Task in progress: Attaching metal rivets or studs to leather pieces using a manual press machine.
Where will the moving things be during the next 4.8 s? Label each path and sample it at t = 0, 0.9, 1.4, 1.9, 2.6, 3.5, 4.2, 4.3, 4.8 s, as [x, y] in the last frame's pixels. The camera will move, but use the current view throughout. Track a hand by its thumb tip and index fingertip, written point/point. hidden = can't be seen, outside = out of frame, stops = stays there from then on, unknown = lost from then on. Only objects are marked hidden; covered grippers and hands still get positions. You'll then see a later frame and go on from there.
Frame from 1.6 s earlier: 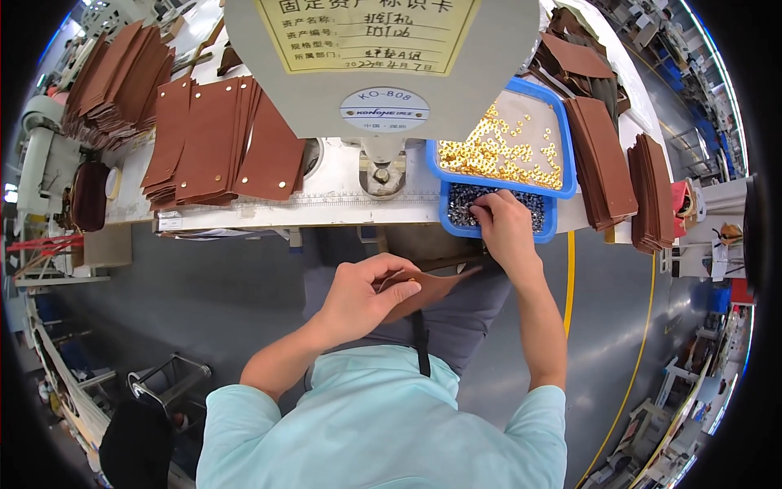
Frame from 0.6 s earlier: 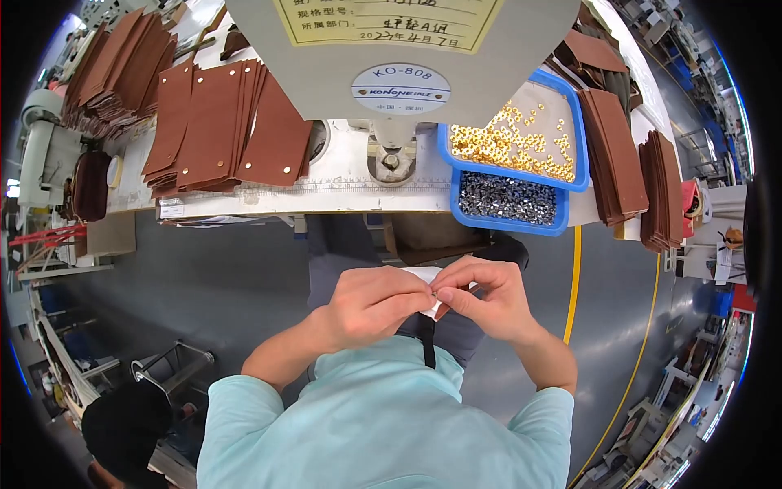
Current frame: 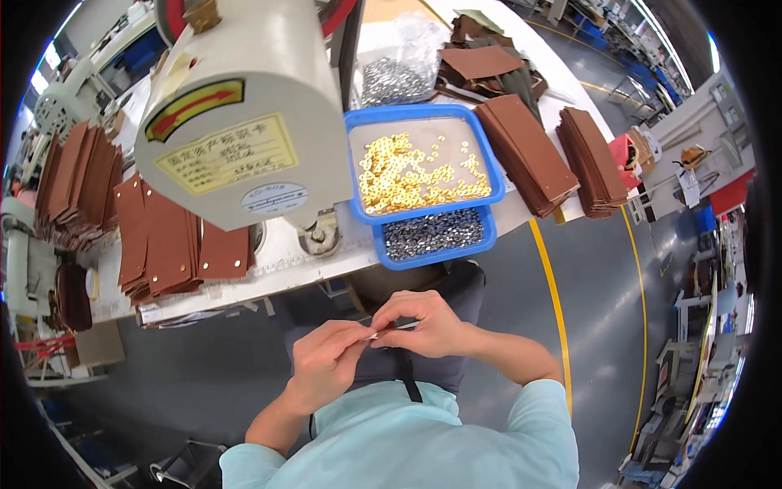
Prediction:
brown leather piece with white backing: [385, 333] [368, 321] [367, 317] [397, 304] [380, 323] [378, 334] [386, 322] [396, 329] [378, 329]
left hand: [367, 342]/[371, 330] [379, 333]/[376, 313] [309, 311]/[305, 306] [370, 337]/[370, 316] [364, 300]/[362, 276] [368, 296]/[379, 283] [384, 323]/[388, 302] [384, 325]/[387, 308] [384, 344]/[378, 340]
right hand: [378, 344]/[376, 331] [379, 329]/[375, 302] [433, 309]/[431, 303] [420, 273]/[412, 260] [416, 191]/[414, 181] [385, 295]/[379, 288] [393, 310]/[395, 298] [406, 291]/[401, 283] [421, 236]/[420, 231]

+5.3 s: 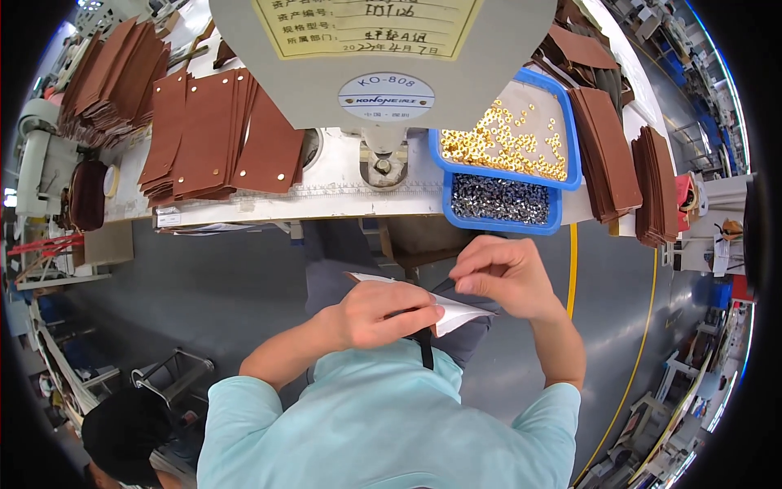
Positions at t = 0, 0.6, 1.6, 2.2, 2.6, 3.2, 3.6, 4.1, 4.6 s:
brown leather piece with white backing: [434, 306] [418, 298] [398, 292] [449, 315] [464, 300] [451, 283] [454, 265] [425, 302] [428, 291]
left hand: [425, 317]/[439, 310] [421, 330]/[427, 325] [420, 324]/[421, 316] [448, 325]/[445, 313] [450, 313]/[448, 299] [463, 301]/[446, 282] [440, 276]/[432, 257] [416, 298]/[413, 280] [414, 272]/[424, 266]
right hand: [459, 284]/[455, 273] [449, 329]/[441, 310] [443, 321]/[441, 312] [454, 335]/[460, 303] [458, 306]/[463, 294] [467, 280]/[462, 276] [468, 261]/[464, 237] [439, 277]/[438, 266] [506, 201]/[509, 191]

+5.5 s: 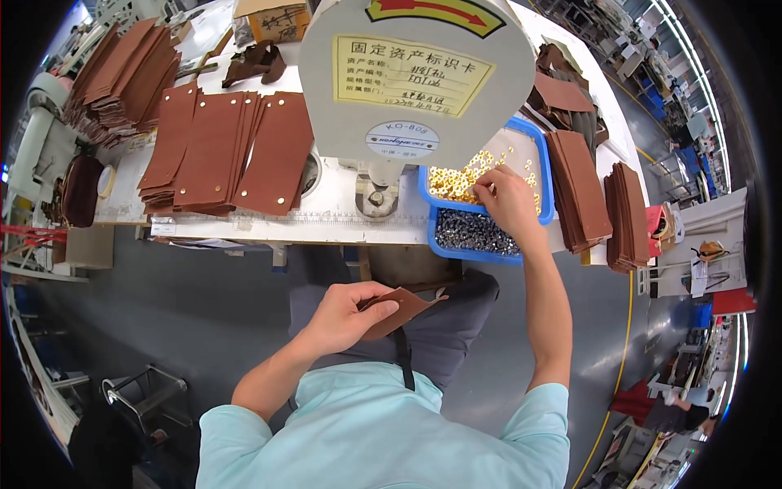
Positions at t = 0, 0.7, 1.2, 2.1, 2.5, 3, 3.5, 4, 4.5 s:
brown leather piece with white backing: [397, 311] [408, 306] [403, 310] [400, 307] [387, 278] [408, 305] [411, 325] stops
left hand: [394, 305]/[400, 297] [402, 330]/[409, 329] [399, 327]/[408, 326] [394, 309]/[403, 296] [376, 280]/[381, 270] [392, 317]/[407, 313] [401, 318]/[402, 308] [402, 295]/[406, 293] [405, 304]/[410, 300]
right hand: [479, 188]/[482, 187] [430, 327]/[425, 320] [428, 331]/[421, 321] [437, 297]/[434, 276] [480, 232]/[482, 224] [441, 307]/[438, 297] [433, 313]/[431, 300] [433, 308]/[440, 300] [441, 299]/[440, 288]

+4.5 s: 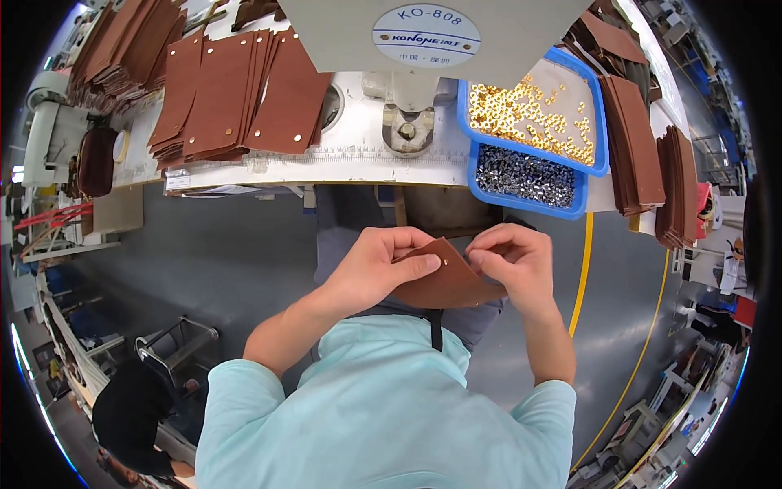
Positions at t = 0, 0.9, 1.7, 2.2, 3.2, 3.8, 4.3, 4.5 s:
brown leather piece with white backing: [442, 280] [435, 317] [448, 330] [445, 329] [437, 298] [440, 298] [436, 270] [435, 267]
small gold stud: [445, 262] hidden hidden [475, 297] [449, 290] hidden hidden hidden
left hand: [436, 257]/[441, 252] [435, 285]/[431, 280] [442, 281]/[448, 285] [440, 269]/[442, 277] [437, 279]/[452, 286] [447, 314]/[451, 298] [428, 307]/[435, 307] [428, 312]/[435, 313]
right hand: [477, 253]/[476, 240] [444, 294]/[435, 279] [451, 289]/[455, 283] [475, 296]/[483, 289] [453, 297]/[460, 293] [464, 286]/[476, 279] [463, 306]/[456, 293] [460, 309]/[453, 296]

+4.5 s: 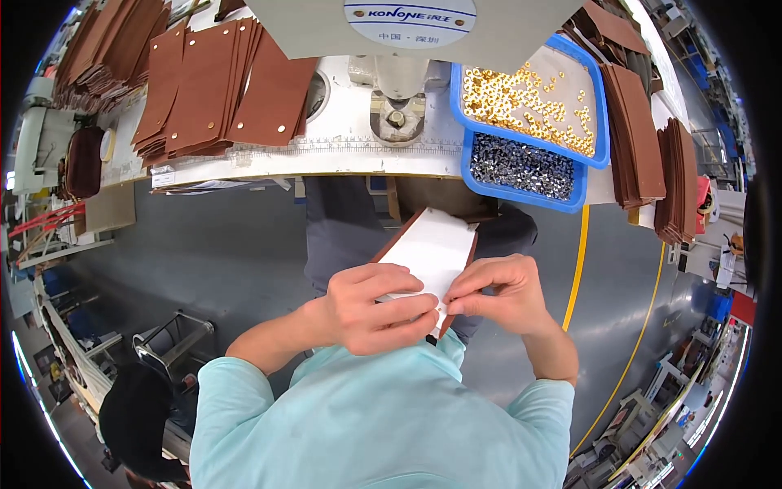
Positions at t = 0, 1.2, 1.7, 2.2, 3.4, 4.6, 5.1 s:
brown leather piece with white backing: [428, 263] [433, 272] [416, 306] [422, 292] [381, 254] [267, 73] [255, 88]
brown leather piece with white backing: [635, 132] [635, 132] [635, 132] [635, 132] [635, 132] [635, 132] [627, 117]
left hand: [420, 310]/[428, 312] [422, 300]/[427, 295] [428, 301]/[435, 290] [403, 296]/[401, 261] [364, 253]/[358, 234] [317, 109]/[304, 65] [296, 152]/[289, 133]
right hand: [454, 306]/[446, 293] [449, 301]/[441, 282] [431, 307]/[437, 278] [399, 276]/[414, 277] [415, 235]/[415, 211] [474, 249]/[479, 227] [618, 170]/[653, 147]

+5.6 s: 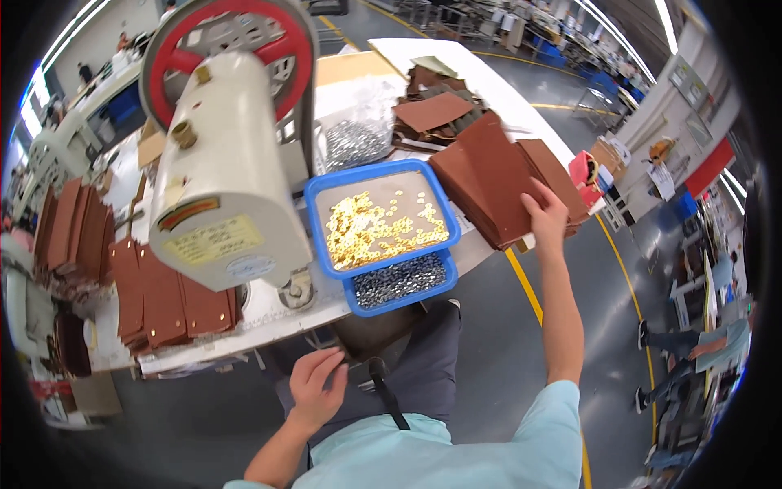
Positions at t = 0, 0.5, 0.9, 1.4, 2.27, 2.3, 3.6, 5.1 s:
brown leather piece with white backing: [495, 174] [359, 361] [345, 379] [359, 378] [356, 371] [357, 373] [372, 375] [363, 378]
left hand: [343, 367]/[340, 355] [351, 351]/[344, 330] [335, 361]/[330, 347] [339, 352]/[346, 341] [340, 351]/[348, 333] [341, 353]/[349, 335] [369, 365]/[362, 353] [361, 381]/[358, 371]
right hand: [521, 198]/[530, 179] [413, 350]/[403, 334] [414, 220]/[409, 216] [419, 217]/[418, 213] [366, 354]/[363, 348] [366, 354]/[363, 348] [406, 278]/[399, 270] [367, 364]/[362, 354]

